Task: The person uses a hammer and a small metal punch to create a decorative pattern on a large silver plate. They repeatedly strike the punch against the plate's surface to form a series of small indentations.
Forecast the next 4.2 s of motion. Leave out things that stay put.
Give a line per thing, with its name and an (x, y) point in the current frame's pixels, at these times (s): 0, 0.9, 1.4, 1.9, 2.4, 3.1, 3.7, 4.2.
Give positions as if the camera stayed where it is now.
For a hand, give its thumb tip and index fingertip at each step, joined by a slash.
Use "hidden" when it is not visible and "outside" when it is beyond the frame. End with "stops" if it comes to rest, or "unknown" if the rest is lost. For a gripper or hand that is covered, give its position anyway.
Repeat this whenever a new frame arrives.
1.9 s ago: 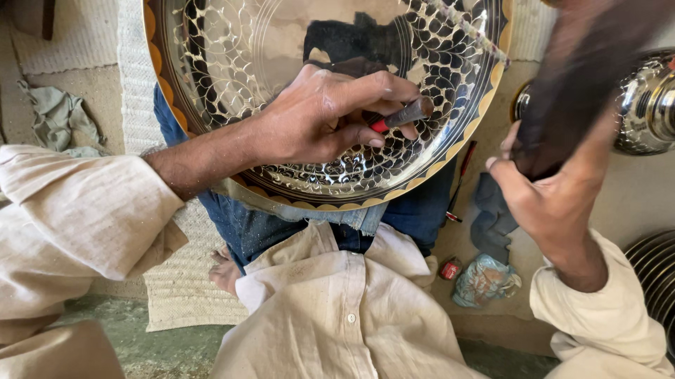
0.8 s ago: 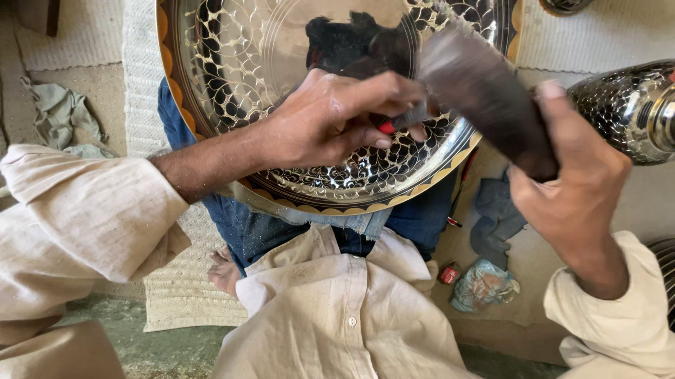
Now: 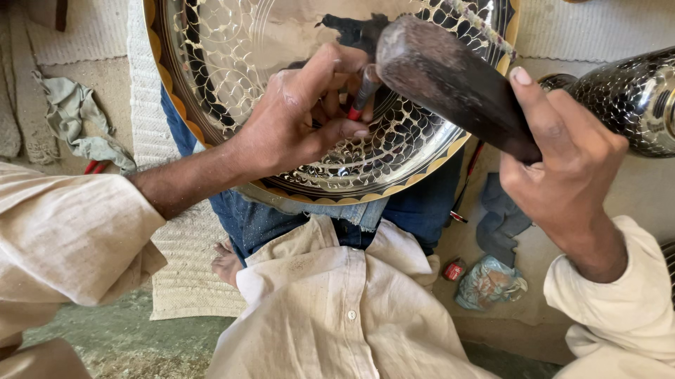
dark wooden mallet: (456, 84) (480, 52) (458, 62) (562, 50) (450, 78) (459, 69) (526, 69) (550, 172)
metal punch with red band: (363, 94) (368, 95) (371, 100) (374, 102) (371, 109) (370, 97) (363, 69) (404, 160)
left hand: (365, 127)/(363, 72) (364, 129)/(371, 73) (366, 129)/(379, 72) (367, 133)/(380, 79) (368, 134)/(383, 85) (359, 124)/(369, 71) (355, 117)/(360, 57) (389, 190)/(433, 134)
right hand: (517, 118)/(522, 73) (509, 115)/(525, 39) (504, 117)/(535, 43) (510, 124)/(562, 47) (522, 123)/(529, 60) (535, 120)/(541, 60) (503, 128)/(563, 78) (456, 216)/(501, 183)

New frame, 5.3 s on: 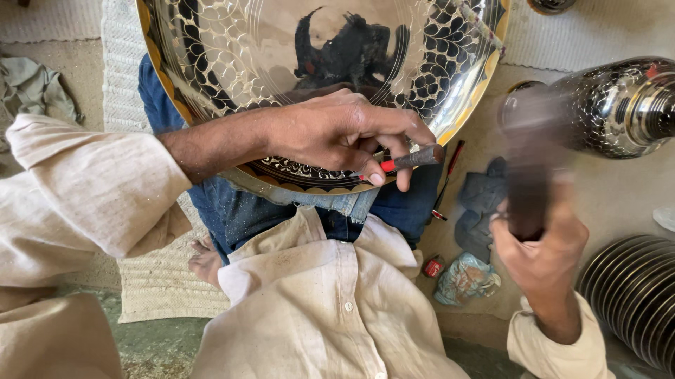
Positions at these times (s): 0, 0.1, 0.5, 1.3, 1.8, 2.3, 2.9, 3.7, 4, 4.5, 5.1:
dark wooden mallet: (533, 160) (517, 167) (516, 161) (500, 159) (599, 148) (494, 118) (545, 85) (568, 87) (536, 111) (517, 114) (529, 102)
metal punch with red band: (408, 161) (407, 163) (407, 164) (408, 164) (413, 152) (400, 118) (401, 130) (400, 135) (401, 134) (400, 138) (398, 127)
left hand: (382, 183)/(439, 144) (384, 186)/(439, 146) (383, 188)/(438, 149) (381, 187)/(436, 149) (389, 175)/(442, 131) (387, 155)/(414, 95) (381, 161)/(413, 105) (380, 163)/(419, 113) (384, 163)/(422, 110) (380, 162)/(422, 114) (384, 159)/(413, 101)
right hand: (498, 217)/(527, 174) (497, 214)/(539, 176) (498, 210)/(533, 171) (508, 204)/(559, 150) (510, 200)/(607, 144) (489, 164)/(542, 115) (497, 164)/(560, 88) (497, 165)/(540, 93) (502, 169)/(524, 106) (503, 172)/(542, 94) (502, 167)/(561, 97)

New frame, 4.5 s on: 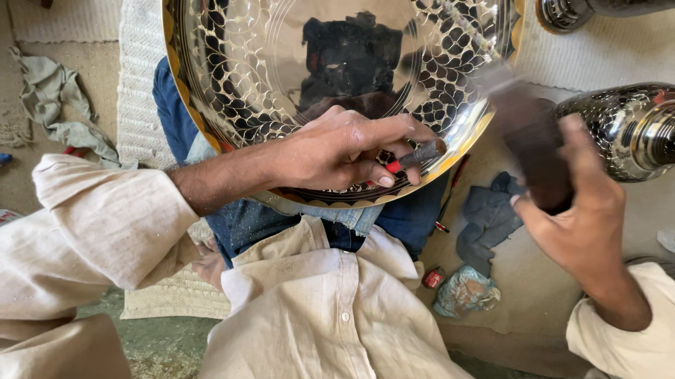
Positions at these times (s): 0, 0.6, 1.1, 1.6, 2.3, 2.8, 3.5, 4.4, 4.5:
dark wooden mallet: (530, 139) (543, 127) (621, 127) (572, 107) (526, 134) (533, 136) (618, 172) (594, 115) (618, 198)
metal punch with red band: (413, 158) (412, 146) (415, 145) (416, 145) (414, 150) (414, 148) (417, 139) stops
left hand: (392, 180)/(437, 136) (396, 177)/(429, 123) (398, 174)/(433, 120) (399, 176)/(430, 121) (395, 176)/(429, 126) (400, 175)/(435, 126) (399, 167)/(431, 115) (395, 158)/(431, 111) (395, 164)/(433, 116)
right hand: (513, 195)/(557, 123) (512, 188)/(576, 126) (532, 176)/(600, 134) (512, 188)/(550, 118) (514, 187)/(557, 117) (524, 188)/(552, 121) (539, 175)/(566, 169) (507, 181)/(586, 150) (533, 183)/(625, 147)

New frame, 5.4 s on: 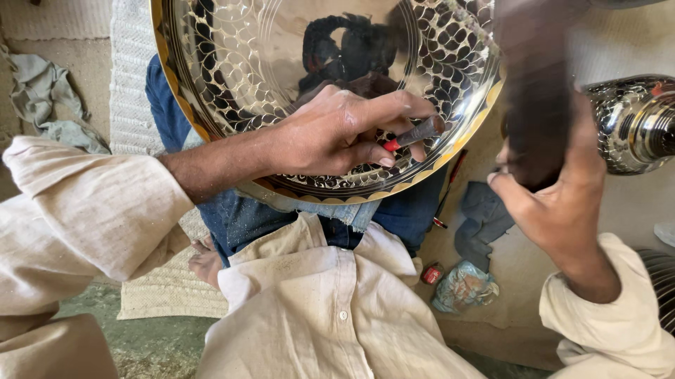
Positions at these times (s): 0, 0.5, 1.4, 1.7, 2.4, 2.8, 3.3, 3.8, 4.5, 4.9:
dark wooden mallet: (535, 89) (506, 101) (533, 93) (484, 97) (471, 108) (468, 112) (563, 88) (496, 110) (485, 109) (519, 139)
metal punch with red band: (411, 136) (412, 136) (412, 121) (407, 114) (411, 133) (410, 136) (415, 135) (413, 136) (413, 121) (425, 142)
left hand: (393, 161)/(428, 110) (392, 163)/(432, 107) (387, 152)/(418, 96) (404, 142)/(425, 88) (394, 156)/(437, 93) (396, 157)/(441, 99) (396, 162)/(437, 111) (396, 159)/(434, 110) (394, 150)/(415, 98) (404, 161)/(458, 117)
right hand: (497, 164)/(536, 96) (508, 162)/(535, 92) (513, 169)/(577, 91) (513, 176)/(532, 111) (510, 154)/(523, 101) (523, 155)/(527, 109) (502, 163)/(562, 91) (521, 157)/(536, 105) (523, 172)/(539, 122) (442, 185)/(525, 166)

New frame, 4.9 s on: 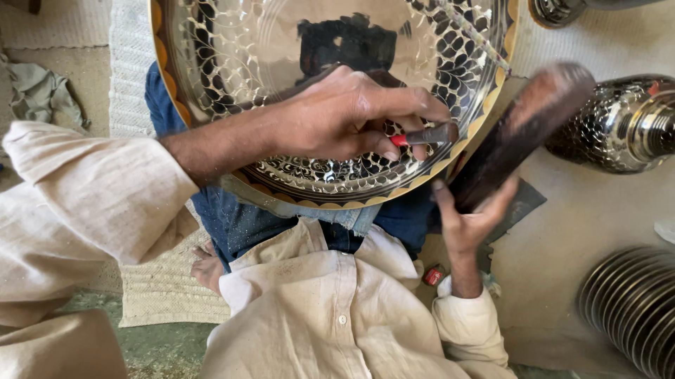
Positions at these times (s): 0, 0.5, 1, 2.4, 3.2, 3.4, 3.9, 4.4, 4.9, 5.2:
dark wooden mallet: (517, 137) (568, 130) (472, 130) (558, 135) (567, 153) (599, 216) (492, 148) (579, 151) (554, 158) (530, 153)
metal punch with red band: (423, 137) (422, 140) (416, 145) (423, 148) stops
left hand: (402, 157)/(454, 111) (398, 161)/(454, 120) (396, 160)/(452, 125) (400, 162)/(457, 125) (402, 163)/(458, 125) stops
right hand: (441, 184)/(523, 163) (486, 194)/(565, 153) (496, 185)/(558, 139) (500, 190)/(579, 139) (498, 197)/(606, 185) (501, 202)/(634, 207) (490, 197)/(554, 145) (506, 197)/(569, 158) (501, 194)/(593, 153) (507, 194)/(569, 154)

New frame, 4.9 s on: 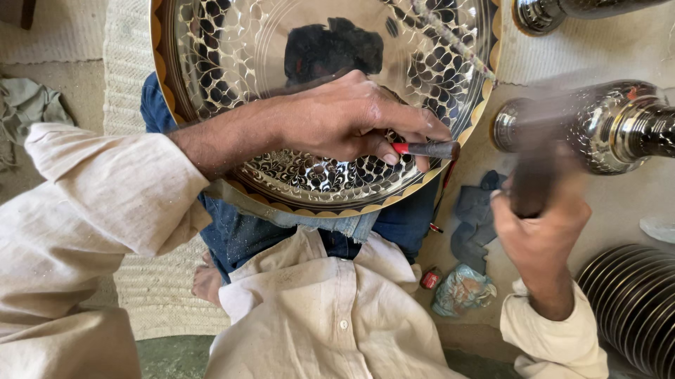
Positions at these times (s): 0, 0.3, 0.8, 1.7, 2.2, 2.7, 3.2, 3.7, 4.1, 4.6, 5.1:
dark wooden mallet: (543, 153) (520, 149) (505, 152) (503, 163) (516, 135) (572, 145) (436, 93) (454, 98) (442, 99) (514, 104) (537, 110)
metal punch with red band: (425, 149) (423, 150) (425, 147) (374, 95) (377, 104) (377, 106) (378, 106) (378, 110) (378, 113) (382, 112) (379, 103)
large engraved silver plate: (326, 67) (326, 67) (326, 67) (355, 63) (356, 54) stops
left hand: (396, 166)/(450, 132) (396, 165)/(454, 129) (397, 164)/(449, 129) (365, 132)/(382, 80) (365, 128)/(384, 84) (366, 128)/(388, 85) (368, 126)/(388, 85) (365, 128)/(391, 86) (366, 131)/(393, 88) (368, 133)/(391, 96) (367, 128)/(390, 83)
right hand: (495, 190)/(579, 146) (501, 190)/(556, 148) (504, 187)/(552, 147) (434, 193)/(472, 178) (476, 188)/(532, 157) (499, 167)/(572, 125) (478, 151)/(515, 103) (474, 151)/(498, 95) (476, 154)/(493, 94) (477, 158)/(496, 98) (483, 160)/(553, 99)

